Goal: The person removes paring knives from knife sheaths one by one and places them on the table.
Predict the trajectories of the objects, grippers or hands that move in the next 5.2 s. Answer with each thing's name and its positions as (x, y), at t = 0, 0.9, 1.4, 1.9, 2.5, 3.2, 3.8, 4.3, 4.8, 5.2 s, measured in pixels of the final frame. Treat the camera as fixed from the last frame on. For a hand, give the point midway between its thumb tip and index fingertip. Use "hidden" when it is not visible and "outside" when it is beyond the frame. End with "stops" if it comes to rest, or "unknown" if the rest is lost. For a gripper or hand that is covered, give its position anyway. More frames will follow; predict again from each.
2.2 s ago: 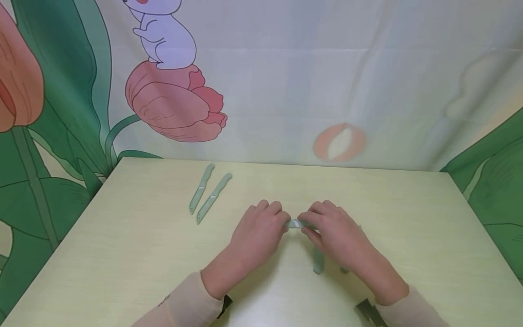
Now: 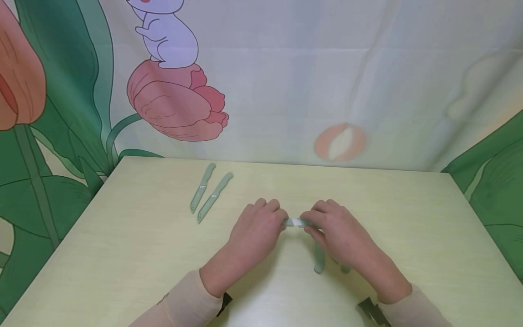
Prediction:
green-handled paring knife with white blade: (289, 222) (287, 221) (286, 220) (285, 220) (284, 219) (281, 217) (279, 215) (276, 214) stops
pale green knife sheath: (316, 224) (317, 224) (318, 222) (319, 223) (320, 222) (323, 220) (325, 219) stops
right hand: (293, 220) (294, 219) (296, 218) (296, 218) (297, 217) (300, 215) (302, 215) (303, 214) (306, 213) (308, 212)

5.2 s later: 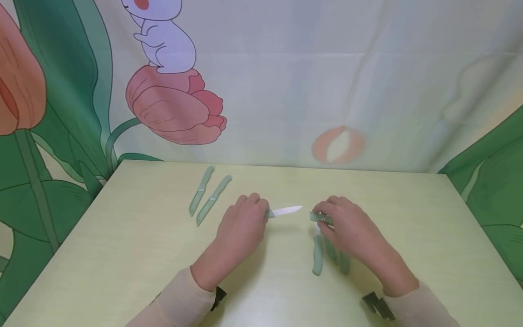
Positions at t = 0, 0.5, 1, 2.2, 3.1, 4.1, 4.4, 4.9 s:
green-handled paring knife with white blade: (271, 213) (270, 213) (274, 217) (285, 237) (285, 239) (283, 239) (283, 244) (283, 244)
pale green knife sheath: (325, 220) (322, 221) (315, 226) (300, 244) hidden (301, 252) stops
left hand: (258, 211) (258, 211) (263, 215) (275, 226) (280, 229) (273, 223) (264, 216) (250, 202)
right hand: (306, 214) (303, 210) (295, 208) (289, 227) (289, 230) (289, 224) (286, 218) (276, 214)

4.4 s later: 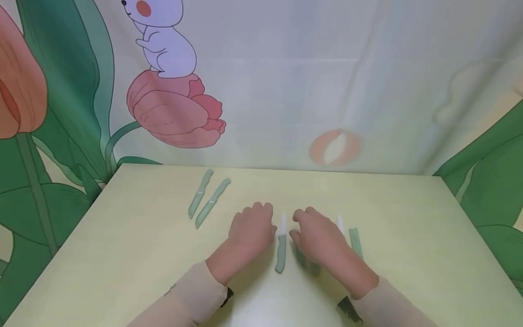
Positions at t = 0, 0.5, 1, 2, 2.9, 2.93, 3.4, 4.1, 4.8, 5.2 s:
green-handled paring knife with white blade: (213, 199) (213, 199) hidden hidden hidden hidden (229, 204) (239, 208) (245, 205) (252, 200)
pale green knife sheath: (203, 215) (203, 215) hidden hidden hidden hidden (235, 226) (247, 225) (254, 221) (263, 214)
left hand: (263, 218) (249, 204) (233, 190) (221, 180) (224, 181) (224, 181) (227, 187) (228, 188) (232, 184) (235, 182)
right hand: (285, 220) (274, 216) (265, 214) (259, 216) (254, 215) (253, 215) (245, 223) (250, 225) (255, 219) (265, 214)

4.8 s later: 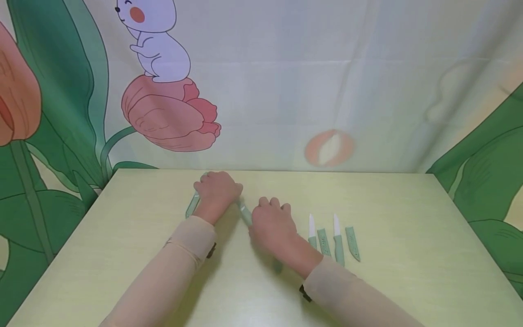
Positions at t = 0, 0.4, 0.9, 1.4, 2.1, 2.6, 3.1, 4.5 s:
green-handled paring knife with white blade: (242, 206) (249, 201) (256, 200) (264, 201) (277, 206) (281, 208) stops
pale green knife sheath: (251, 223) (259, 215) (271, 212) (280, 209) (294, 209) (300, 209) stops
left hand: (229, 186) (232, 184) (236, 185) (242, 187) (252, 195) (256, 200) (258, 202) (263, 198)
right hand: (252, 220) (261, 215) (271, 213) (279, 210) (291, 208) (296, 206) stops

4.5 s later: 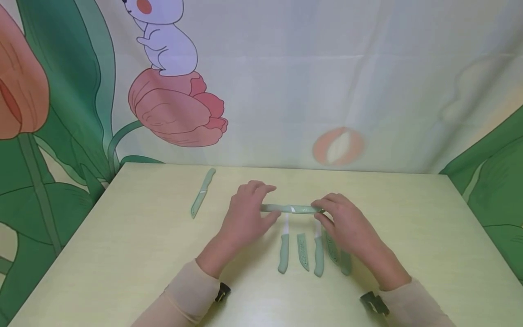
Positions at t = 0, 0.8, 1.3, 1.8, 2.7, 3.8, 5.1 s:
green-handled paring knife with white blade: (289, 209) (286, 211) (286, 212) (286, 212) (292, 222) stops
pale green knife sheath: (308, 210) (305, 211) (306, 211) (305, 212) (312, 223) stops
left hand: (269, 196) (272, 207) (271, 209) (270, 209) (277, 218) stops
right hand: (302, 207) (299, 209) (299, 209) (298, 207) (291, 218) stops

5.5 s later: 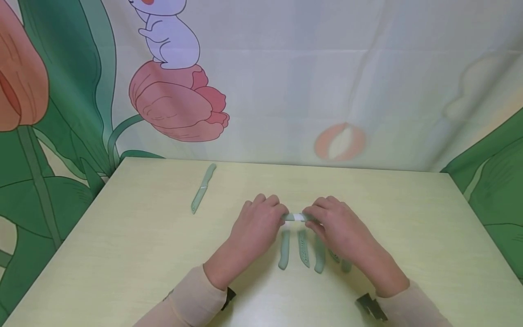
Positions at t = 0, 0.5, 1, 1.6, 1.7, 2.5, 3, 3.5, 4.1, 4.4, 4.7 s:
green-handled paring knife with white blade: (290, 217) (288, 217) (287, 217) (287, 213) (287, 213) (287, 212) (286, 212) (284, 212) (283, 210) stops
pale green knife sheath: (317, 219) (318, 219) (318, 219) (320, 216) (320, 216) (322, 214) (322, 215) (324, 214) stops
left hand: (276, 213) (275, 214) (274, 213) (274, 210) (274, 210) (273, 208) (271, 209) (270, 208) (269, 207) stops
right hand: (295, 214) (296, 215) (296, 214) (298, 212) (299, 211) (300, 210) (300, 210) (301, 210) stops

